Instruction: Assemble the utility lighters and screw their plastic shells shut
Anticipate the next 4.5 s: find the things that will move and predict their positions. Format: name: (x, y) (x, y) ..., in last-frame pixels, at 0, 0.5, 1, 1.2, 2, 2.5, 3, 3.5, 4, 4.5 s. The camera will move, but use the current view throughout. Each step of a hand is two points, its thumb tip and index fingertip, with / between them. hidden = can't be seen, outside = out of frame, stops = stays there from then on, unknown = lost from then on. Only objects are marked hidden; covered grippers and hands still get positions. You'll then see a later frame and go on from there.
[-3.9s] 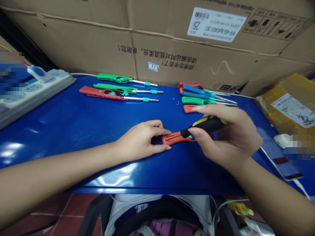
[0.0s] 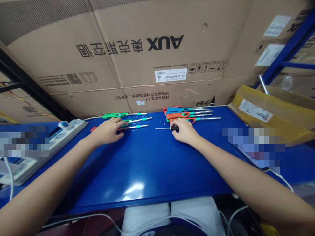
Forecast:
red lighter shell cover half: (94, 128) (96, 128) (141, 146) (143, 146) (153, 151) (154, 143) (157, 136) stops
red lighter shell base half: (94, 131) (96, 131) (143, 148) (146, 149) (155, 147) (156, 147) (158, 147) (158, 156) (157, 149) (158, 148)
metal nozzle tube with wires: (135, 127) (135, 132) (160, 147) (167, 147) (188, 139) (190, 138) (191, 138) (192, 139) stops
teal plastic trigger: hidden hidden hidden (149, 145) hidden hidden (166, 145) (166, 155) (165, 149) (165, 148)
clear gas tank: hidden hidden hidden hidden (151, 148) (151, 148) (152, 148) (150, 158) hidden hidden
left hand: (123, 133)/(127, 127) (124, 133)/(126, 134) (152, 152)/(158, 140) (145, 156)/(152, 136) (151, 156)/(152, 152) (152, 150)/(154, 136) (154, 152)/(155, 144) (151, 163)/(156, 158) (151, 154)/(155, 147) (151, 153)/(156, 146)
right hand: (174, 131)/(171, 128) (176, 129)/(170, 126) (162, 152)/(163, 148) (176, 147)/(176, 147) (167, 152)/(167, 150) (163, 144)/(167, 146) (167, 140)/(168, 141) (168, 162)/(166, 155) (166, 149)/(165, 146) (166, 147)/(164, 147)

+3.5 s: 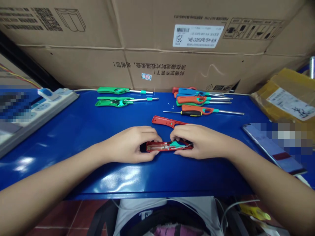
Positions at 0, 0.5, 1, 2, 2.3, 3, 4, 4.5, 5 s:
red lighter shell base half: (167, 147) (166, 137) (166, 137) (167, 140) (168, 143) (177, 154) (170, 154) stops
metal nozzle tube with wires: (222, 132) (222, 132) (221, 135) (208, 122) (208, 122) (208, 122) (208, 122) (208, 122) (193, 129)
teal plastic trigger: (176, 145) (175, 138) (177, 139) (183, 141) stops
clear gas tank: (157, 147) hidden hidden (156, 130) (156, 130) (156, 130) (160, 135) (156, 133) (160, 135)
left hand: (157, 153)/(163, 147) (157, 142)/(162, 134) (157, 141)/(164, 133) (158, 144)/(164, 140) (159, 146)/(168, 143) (159, 155)/(170, 155) (160, 138)/(165, 135) (159, 136)/(161, 131) (159, 159)/(157, 149)
right hand: (177, 153)/(175, 145) (175, 138)/(173, 135) (176, 136)/(172, 136) (179, 141)/(178, 143) (175, 143)/(170, 141) (177, 131)/(177, 134) (170, 137)/(172, 141) (174, 129)/(176, 131) (191, 132)/(184, 129)

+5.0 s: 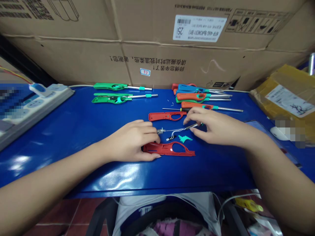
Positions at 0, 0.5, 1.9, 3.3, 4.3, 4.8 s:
red lighter shell base half: (168, 149) (166, 145) (170, 147) (169, 144) (168, 143) (165, 139)
metal nozzle tube with wires: (193, 126) (188, 126) (192, 129) (184, 135) (187, 132) (189, 133)
clear gas tank: (159, 132) (154, 124) (155, 124) stops
left hand: (159, 156)/(157, 146) (156, 136)/(155, 136) (151, 127)/(152, 124) (160, 151)/(159, 143) (159, 149)/(158, 141) (157, 145)/(156, 138)
right hand: (191, 129)/(184, 126) (189, 127)/(190, 126) (194, 131)/(193, 130) (183, 135)/(183, 135) (187, 133)/(183, 130) (192, 134)/(191, 134)

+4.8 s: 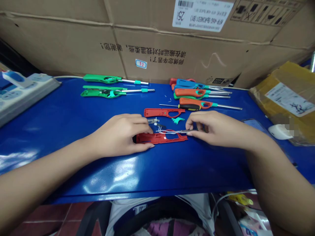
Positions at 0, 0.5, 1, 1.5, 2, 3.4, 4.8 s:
metal nozzle tube with wires: (187, 132) (191, 135) (187, 136) (189, 136) (181, 137) (183, 142) (189, 143)
teal plastic trigger: (177, 120) (177, 120) (177, 120) (177, 120) (177, 120) (171, 137) (166, 140)
left hand: (152, 144)/(151, 137) (151, 143)/(151, 135) (152, 143)/(152, 136) (149, 141)/(152, 133) (156, 139)/(160, 133) (155, 140)/(159, 139) (156, 139)/(159, 139)
right hand: (190, 133)/(189, 132) (195, 135)/(192, 137) (190, 134)/(192, 138) (182, 139)/(181, 135) (176, 139)/(176, 139) (177, 141)/(169, 136) (178, 142)/(179, 147)

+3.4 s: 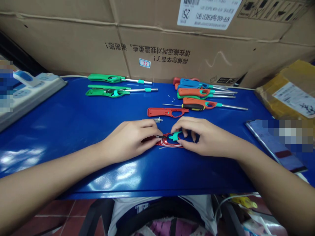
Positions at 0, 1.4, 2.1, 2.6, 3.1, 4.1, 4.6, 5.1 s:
metal nozzle tube with wires: (187, 142) (193, 143) (193, 143) (193, 143) (192, 145) (195, 144) (195, 145) (195, 146)
left hand: (158, 139)/(162, 139) (159, 138)/(163, 139) (161, 139)/(163, 138) (161, 139)/(166, 137) (163, 139)/(168, 136) (162, 144)/(169, 136) (162, 145)/(170, 137) (161, 144)/(168, 141)
right hand: (181, 141)/(173, 136) (182, 142)/(182, 147) (184, 143)/(184, 148) (180, 142)/(183, 146) (182, 143)/(186, 147) (189, 143)/(190, 148) stops

